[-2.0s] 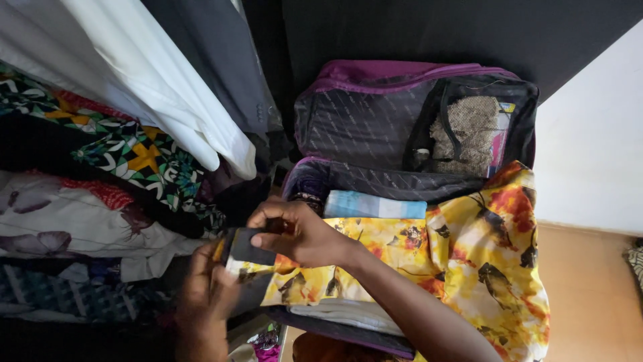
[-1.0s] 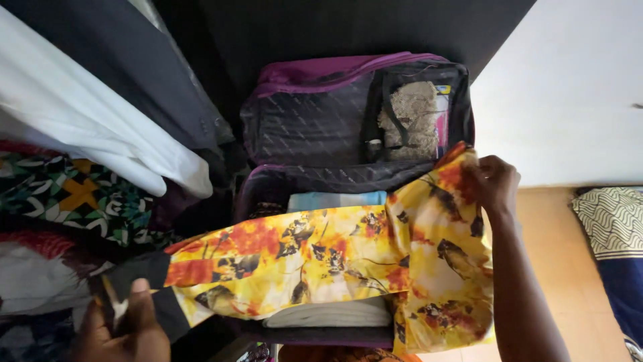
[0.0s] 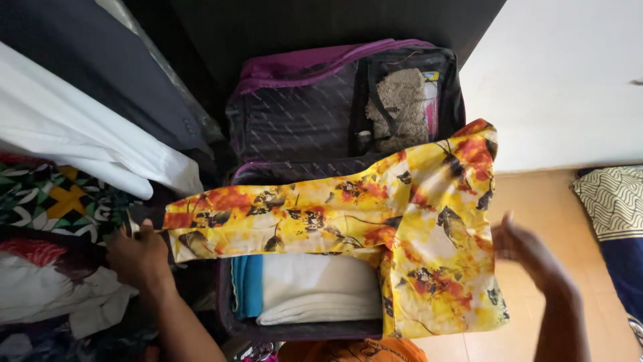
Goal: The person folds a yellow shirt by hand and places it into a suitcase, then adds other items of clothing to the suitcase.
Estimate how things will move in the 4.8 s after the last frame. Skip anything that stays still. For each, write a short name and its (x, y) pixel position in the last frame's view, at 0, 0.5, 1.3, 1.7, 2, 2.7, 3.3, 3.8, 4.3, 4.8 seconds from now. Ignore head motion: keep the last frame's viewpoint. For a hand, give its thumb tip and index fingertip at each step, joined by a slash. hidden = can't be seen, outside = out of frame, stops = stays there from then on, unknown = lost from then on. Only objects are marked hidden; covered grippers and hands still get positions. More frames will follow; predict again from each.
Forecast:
yellow floral shirt: (397, 216) (392, 223) (390, 228) (396, 234) (395, 236) (394, 247) (394, 250) (397, 239) (409, 224) (398, 214)
left hand: (147, 223)/(134, 232) (248, 257)/(254, 248) (377, 264)/(379, 261) (369, 265)/(378, 266) (372, 276)/(379, 270) (402, 303)/(409, 294) (405, 314)/(410, 300) (297, 254)/(300, 250) (258, 233)/(266, 216) (243, 252)/(238, 234)
right hand: (509, 216)/(487, 233) (493, 289)/(489, 303) (435, 282)/(448, 261) (400, 287)/(396, 271) (389, 296)/(385, 281) (524, 289)/(515, 286) (523, 302)/(515, 310) (491, 204)/(495, 205) (488, 120)/(489, 123) (480, 122)/(490, 108)

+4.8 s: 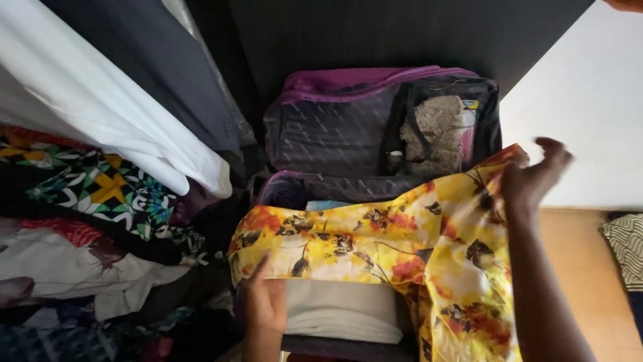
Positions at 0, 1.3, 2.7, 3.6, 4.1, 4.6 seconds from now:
yellow floral shirt: (422, 241) (419, 233) (413, 232) (411, 232) (417, 243) (424, 252)
left hand: (265, 258)/(261, 239) (220, 250)/(240, 225) (210, 245)/(206, 238) (267, 292)/(220, 253) (250, 262)/(238, 256) (286, 263)/(272, 253)
right hand: (515, 160)/(528, 147) (258, 200)/(262, 205) (227, 227)/(218, 222) (262, 242)/(260, 240) (266, 251)/(276, 242) (283, 261)/(285, 243)

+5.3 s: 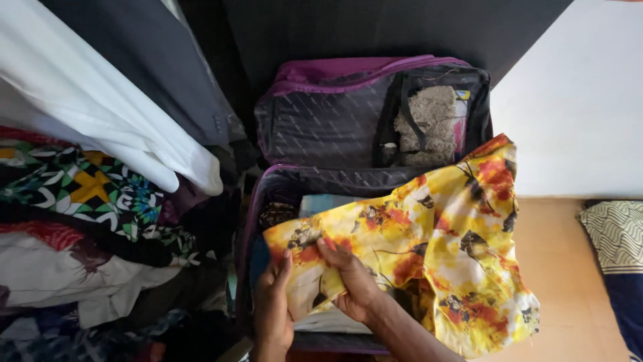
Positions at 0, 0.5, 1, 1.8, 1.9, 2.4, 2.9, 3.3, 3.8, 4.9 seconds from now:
yellow floral shirt: (432, 246) (431, 245) (436, 244) (433, 242) (433, 243) (445, 246) (446, 247) (448, 250) (455, 249) (458, 245)
left hand: (287, 256)/(293, 245) (295, 259)/(300, 246) (304, 261)/(309, 256) (299, 255)/(309, 247) (302, 253)/(311, 240) (311, 237)/(320, 214) (336, 229)/(346, 223) (342, 226)/(352, 222) (367, 238)/(371, 225) (406, 223)/(425, 226)
right hand: (326, 241)/(322, 236) (327, 248)/(310, 252) (330, 233)/(330, 222) (313, 271)/(324, 231) (305, 281)/(322, 236) (340, 250)/(340, 225) (370, 243)/(360, 235) (375, 271)/(388, 248) (354, 289)/(374, 244) (445, 236)/(427, 228)

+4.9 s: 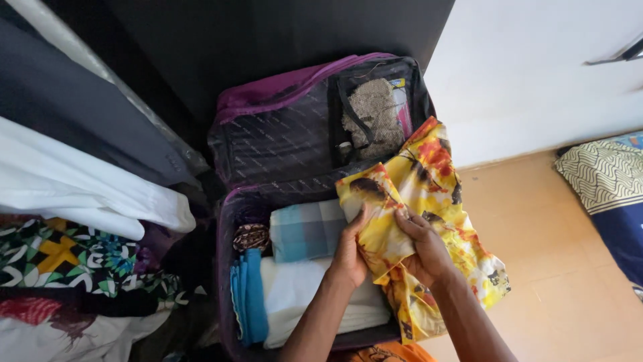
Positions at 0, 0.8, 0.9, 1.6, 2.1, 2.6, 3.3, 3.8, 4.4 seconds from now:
yellow floral shirt: (417, 216) (404, 214) (388, 214) (339, 216) (338, 224) (328, 235) (324, 236) (331, 236) (346, 245)
left hand: (364, 208)/(385, 206) (349, 191)/(357, 183) (330, 185)/(338, 177) (275, 176)/(278, 170) (271, 165)/(275, 160) (275, 163)/(278, 160) (281, 177)/(282, 163) (292, 178)/(284, 164) (347, 169)/(338, 155)
right hand: (402, 210)/(387, 207) (399, 244)/(403, 227) (388, 257)/(397, 235) (385, 286)/(386, 274) (403, 304)/(391, 301) unknown

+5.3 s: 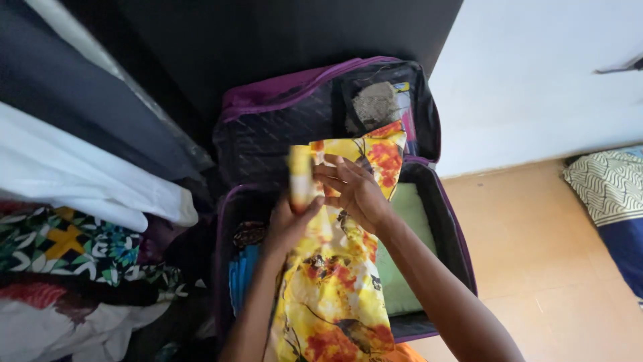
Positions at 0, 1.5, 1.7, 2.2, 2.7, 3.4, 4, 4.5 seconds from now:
yellow floral shirt: (337, 246) (327, 239) (324, 240) (336, 248) (342, 246) (344, 242) (338, 244) (369, 228)
left hand: (319, 201)/(301, 189) (271, 195)/(272, 176) (270, 189)/(270, 177) (326, 175)/(321, 167) (314, 207)/(305, 209) (336, 184)/(337, 178) (332, 179)/(340, 166) (351, 252)/(341, 218)
right hand: (343, 159)/(326, 160) (414, 142)/(401, 144) (393, 148)/(386, 146) (346, 172)/(334, 175) (359, 166)/(351, 170) (381, 176)/(382, 172) (412, 162)/(372, 149) (380, 139)/(385, 124)

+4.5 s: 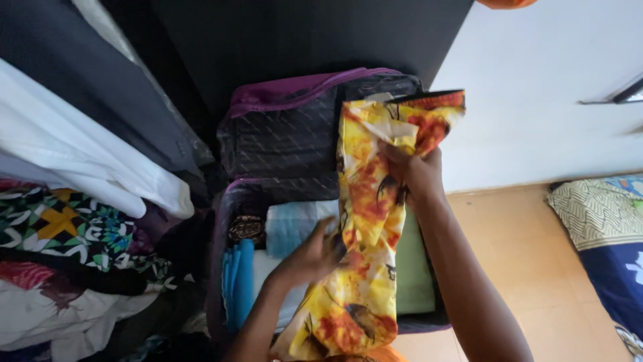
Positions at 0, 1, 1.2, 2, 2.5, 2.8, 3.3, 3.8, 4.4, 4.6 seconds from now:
yellow floral shirt: (367, 231) (323, 276) (338, 278) (323, 263) (322, 259) (320, 261) (316, 269) (307, 261) stops
left hand: (348, 254)/(339, 220) (180, 261)/(182, 251) (188, 263)/(182, 250) (333, 263)/(322, 268) (340, 260)/(325, 245) (311, 262)/(307, 250) (228, 228)/(238, 211) (212, 220)/(197, 212) (153, 219)/(146, 205) (163, 225)/(157, 220)
right hand: (384, 144)/(389, 131) (409, 247)/(406, 234) (432, 249)/(433, 236) (415, 256)/(408, 247) (386, 312)/(392, 296) (327, 269)/(340, 215) (258, 229)/(247, 217) (265, 214)/(247, 207) (268, 216)/(243, 203) (269, 222)/(242, 208)

